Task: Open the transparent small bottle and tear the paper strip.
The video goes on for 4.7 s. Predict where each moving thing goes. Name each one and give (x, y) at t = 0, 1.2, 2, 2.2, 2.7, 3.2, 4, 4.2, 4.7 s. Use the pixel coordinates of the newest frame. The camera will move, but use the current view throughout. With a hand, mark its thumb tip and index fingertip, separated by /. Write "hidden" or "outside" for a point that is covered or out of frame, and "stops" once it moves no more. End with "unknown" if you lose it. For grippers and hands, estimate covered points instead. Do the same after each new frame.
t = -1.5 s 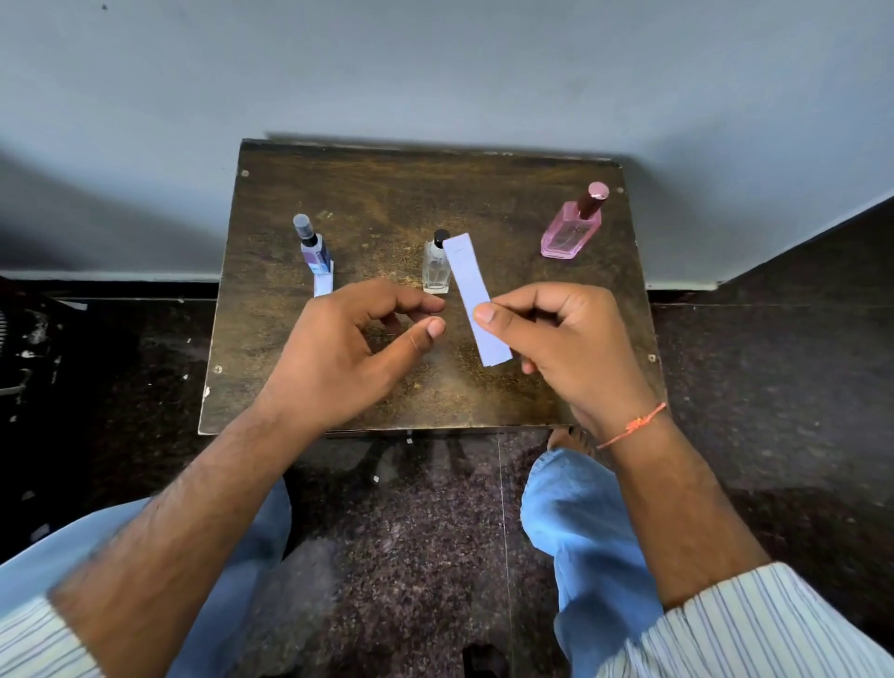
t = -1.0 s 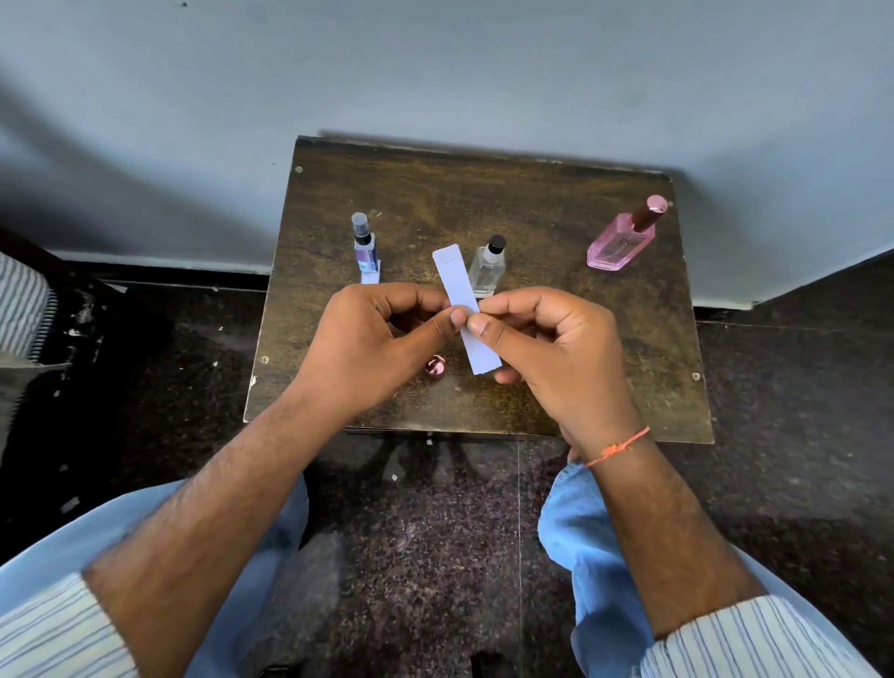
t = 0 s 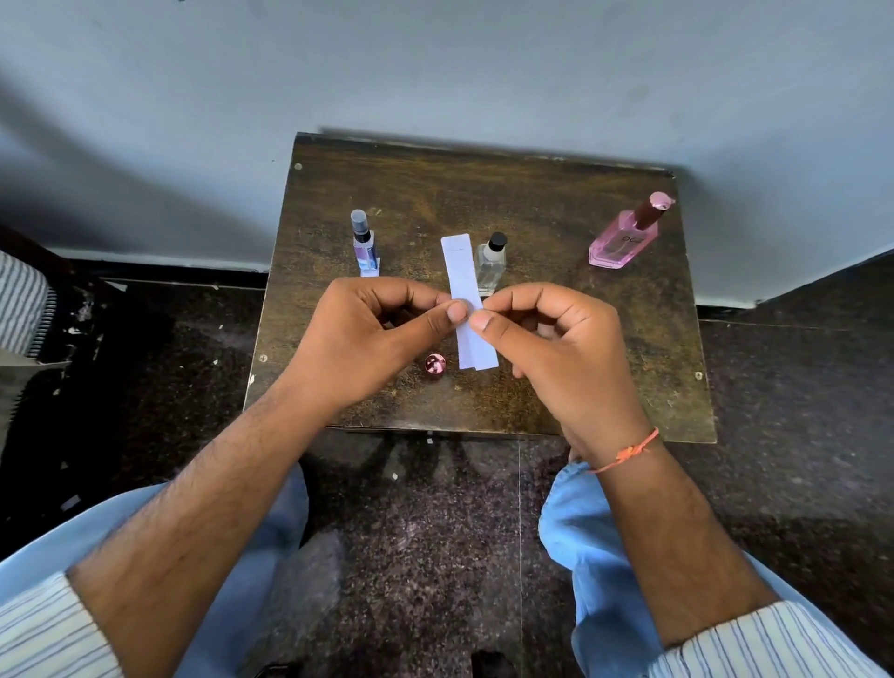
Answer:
bunch of white paper strips: (469, 302) (494, 329) (472, 353) (468, 355) (480, 338) (466, 364) (522, 382) (559, 333) (659, 333)
single white paper strip: hidden (465, 352) (417, 318) (413, 309) hidden hidden (420, 280) (424, 305) (429, 314)
left hand: (455, 309)/(457, 311) (459, 337)/(459, 309) (432, 315)/(436, 307) (429, 304)/(433, 300) (435, 314)/(438, 299) (438, 302)/(450, 281) (418, 284)/(430, 269) (435, 287)/(438, 262) (432, 291)/(436, 254)
right hand: (481, 321)/(488, 314) (499, 311)/(496, 290) (471, 349)/(463, 325) (467, 355)/(455, 336) (483, 299)/(455, 323) (458, 328)/(455, 346) (456, 347)/(489, 364) (550, 301)/(546, 313) (649, 313)/(657, 305)

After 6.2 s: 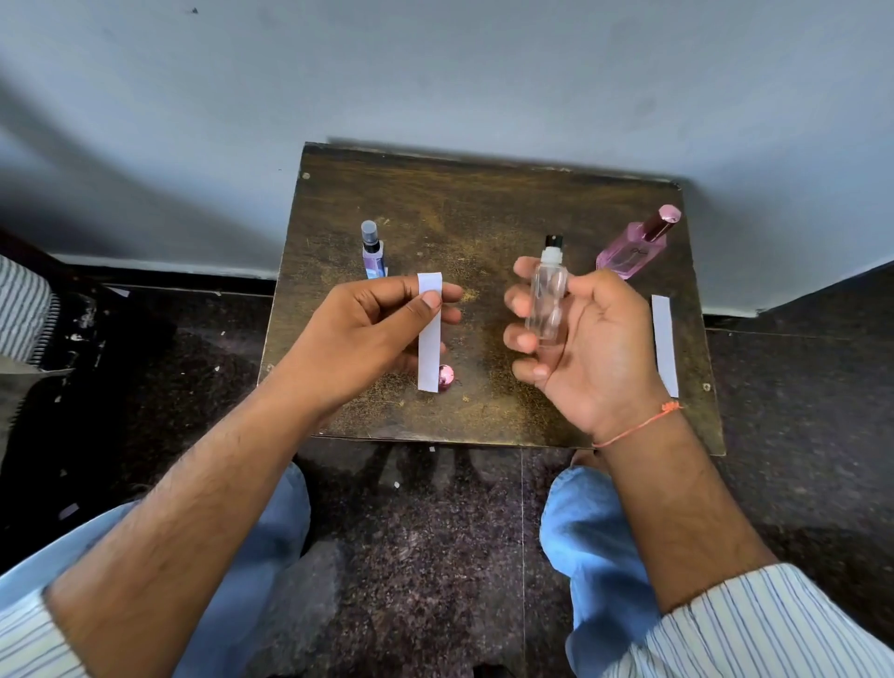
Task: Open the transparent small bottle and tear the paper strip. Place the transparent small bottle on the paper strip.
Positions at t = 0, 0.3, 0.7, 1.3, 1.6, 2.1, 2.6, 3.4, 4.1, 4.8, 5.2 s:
single white paper strip: (430, 331) (427, 337) (428, 335) (447, 343) (446, 344) (444, 340) (445, 341) (463, 328) (509, 327) stops
small transparent perfume bottle: (548, 295) (545, 305) (522, 297) (491, 334) hidden hidden hidden (541, 317) (567, 309) stops
left hand: (429, 300)/(454, 298) (433, 307)/(445, 290) (434, 307)/(442, 285) (450, 328)/(459, 297) (449, 328)/(455, 296) (446, 327)/(450, 295) (446, 328)/(450, 297) (461, 311)/(463, 282) (416, 344)/(429, 320) (422, 386)/(440, 341) (448, 397)/(453, 349)
right hand: (558, 283)/(512, 276) (552, 273)/(504, 291) (484, 292)/(487, 292) (484, 274)/(509, 341) (488, 266)/(507, 342) (496, 267)/(512, 341) (502, 266)/(516, 343) (479, 329)/(520, 331) (512, 319)/(546, 330) (513, 315)/(544, 320) (515, 314)/(546, 316)

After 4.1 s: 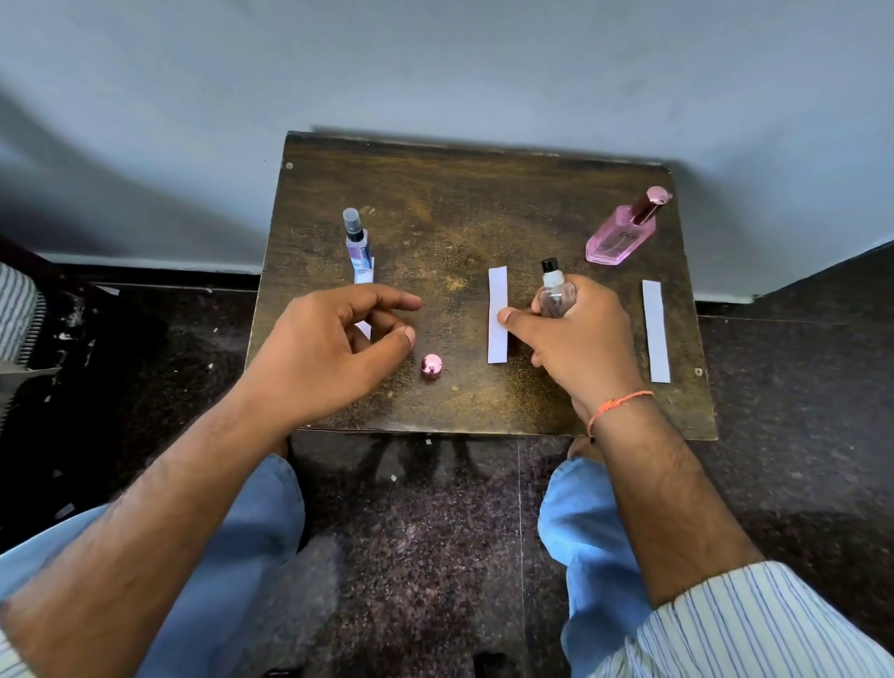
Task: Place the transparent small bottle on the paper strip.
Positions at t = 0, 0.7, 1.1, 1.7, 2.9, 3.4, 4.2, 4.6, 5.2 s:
small transparent perfume bottle: (556, 295) (550, 291) (553, 292) (510, 326) (543, 280) (531, 266) (500, 253) stops
shiny pink bottle cap: (432, 365) (432, 365) (432, 365) (443, 290) (547, 240) (551, 234) (514, 232) stops
left hand: (403, 333)/(416, 309) (410, 376)/(427, 330) (437, 386)/(440, 338) (424, 300)/(431, 283) (488, 359)/(494, 297) (497, 376)/(506, 314) (493, 379)/(506, 310) stops
right hand: (501, 307)/(535, 317) (502, 302)/(534, 307) (504, 301)/(535, 303) (484, 337)/(484, 296) (520, 281)/(532, 244) (512, 257)/(530, 255) (484, 254)/(503, 248) stops

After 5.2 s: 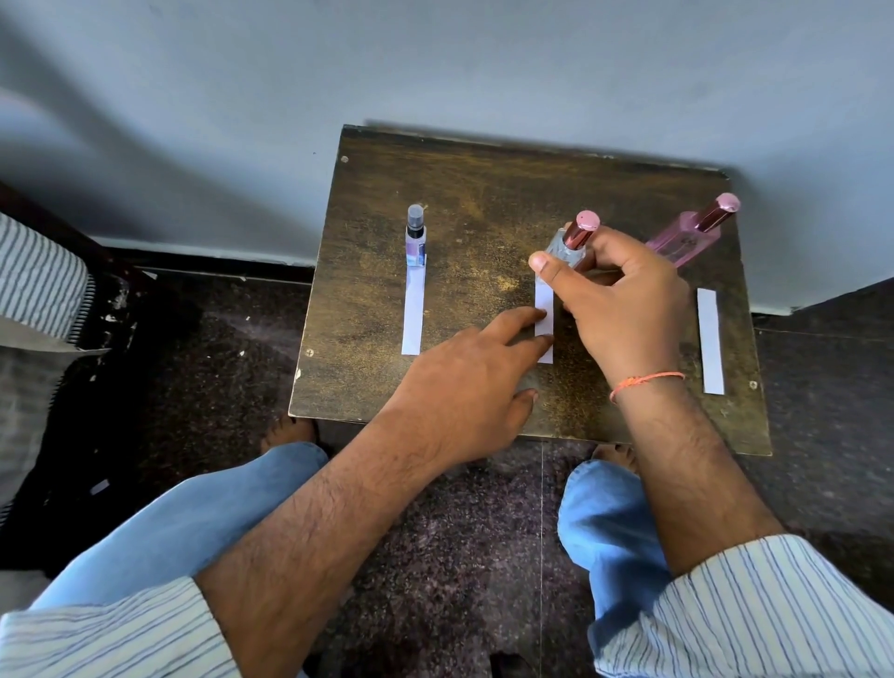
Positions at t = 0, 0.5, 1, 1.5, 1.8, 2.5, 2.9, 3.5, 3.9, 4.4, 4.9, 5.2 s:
bunch of white paper strips: (710, 341) (710, 341) (718, 341) (727, 342) (757, 342) (592, 331) (585, 336) (618, 336) (602, 353) (583, 354) (601, 375) (704, 385)
single white paper strip: hidden hidden hidden hidden hidden hidden hidden (553, 333) (533, 377) (526, 350) (512, 311) (504, 289)
left hand: (543, 382)/(560, 315) (540, 377)/(557, 316) (564, 358)/(551, 348) (575, 348)/(573, 312) (574, 347)/(575, 306) (557, 358)/(566, 358) (557, 367)/(553, 367) (553, 344)/(551, 346) (555, 357)/(531, 355) (529, 310)/(530, 317) (507, 306)/(527, 290) (492, 292)/(496, 296)
right hand: (544, 249)/(562, 245) (550, 290)/(577, 239) (634, 309)/(647, 299) (707, 342)/(746, 333) (737, 337)/(757, 345) (599, 347)/(594, 342) (582, 341)/(567, 335) (612, 343)/(593, 339) (589, 356)/(559, 337) (574, 352)/(559, 344) (573, 362)/(604, 374) (662, 374)/(655, 388)

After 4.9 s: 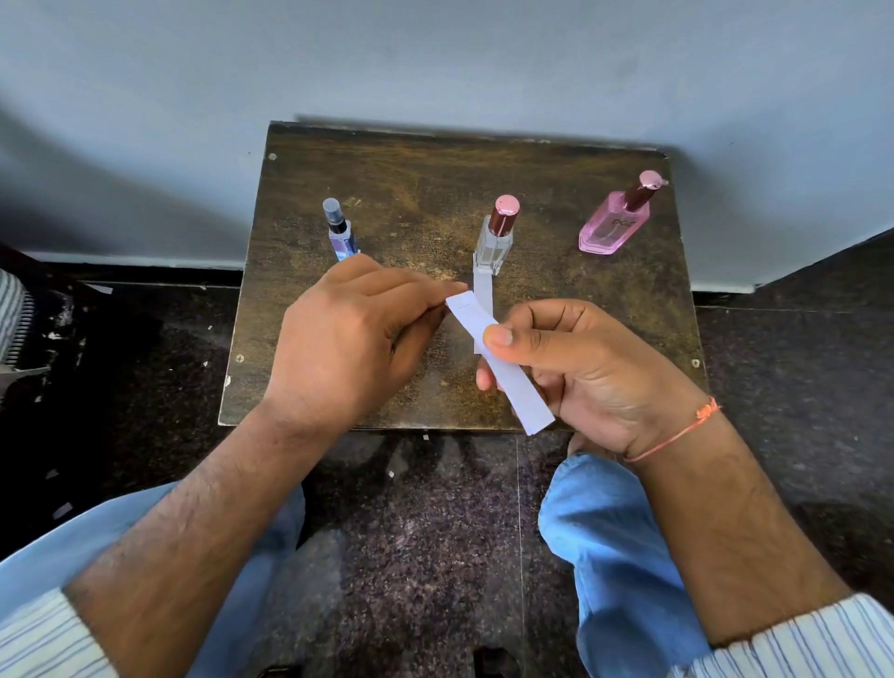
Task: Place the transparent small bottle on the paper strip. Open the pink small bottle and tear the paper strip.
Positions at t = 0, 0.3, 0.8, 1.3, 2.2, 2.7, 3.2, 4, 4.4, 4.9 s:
bunch of white paper strips: (501, 362) (557, 365) (652, 338) (670, 348) (653, 343) stops
single white paper strip: (437, 303) (428, 280) (449, 322) (454, 334) (434, 339) (412, 334) (445, 327) (414, 266) (408, 331) (396, 307)
small pink perfume bottle: (612, 224) (612, 224) (612, 224) (612, 224) (607, 225) (544, 260) (490, 352) (478, 358) (488, 350) (494, 349)
shiny pink bottle cap: (643, 189) (643, 189) (643, 189) (643, 189) (638, 191) (578, 206) (474, 291) (425, 296) (433, 330) (434, 343)
left hand: (430, 297)/(450, 280) (415, 284)/(422, 288) (447, 301)/(461, 272) (451, 309)/(470, 285) (438, 311)/(456, 274) (408, 294)/(417, 245) (435, 290)/(447, 277) (419, 287)/(425, 283) (436, 337)/(441, 320) (417, 308)/(428, 300)
right hand: (481, 350)/(512, 361) (544, 357)/(554, 372) (634, 331)/(645, 338) (644, 340)/(673, 336) (606, 229)/(622, 195) (551, 261)/(558, 219) (490, 344)/(474, 299) (473, 355)/(471, 323) (484, 350)/(483, 315) (489, 347)/(492, 310)

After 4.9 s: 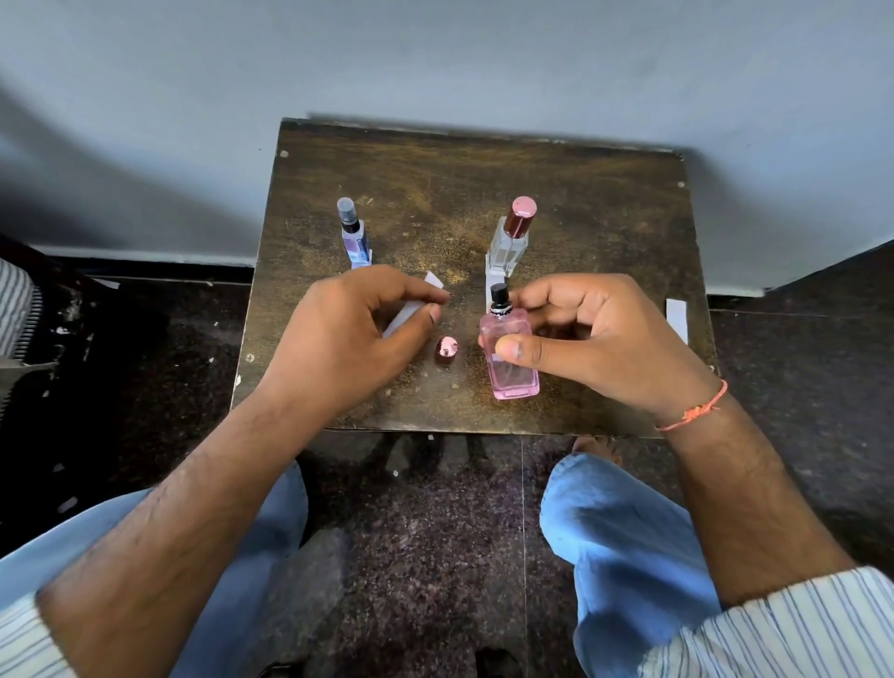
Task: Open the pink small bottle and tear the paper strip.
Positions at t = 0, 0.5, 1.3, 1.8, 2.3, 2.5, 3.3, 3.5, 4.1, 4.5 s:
single white paper strip: (409, 309) (448, 302) (444, 326) (433, 313) (441, 320) (441, 320) (440, 320) (442, 320) (443, 315) (458, 317)
small pink perfume bottle: (510, 354) (555, 310) (526, 316) (528, 303) (504, 312) (503, 312) (503, 311) (519, 289) (581, 281) (589, 318)
left hand: (431, 310)/(441, 302) (456, 315)/(444, 267) (456, 326)/(463, 269) (445, 308)/(444, 257) (451, 316)/(454, 262) (451, 316)/(453, 261) (449, 316)/(451, 264) (452, 316)/(453, 263) (456, 313)/(456, 259) (471, 315)/(472, 265)
right hand: (504, 351)/(507, 313) (492, 299)/(496, 294) (476, 291)/(483, 292) (484, 276)/(482, 287) (499, 254)/(506, 322) (498, 249)/(506, 319) (498, 254)/(502, 311) (490, 261)/(497, 288) (560, 282)/(571, 267) (578, 331)/(574, 296)

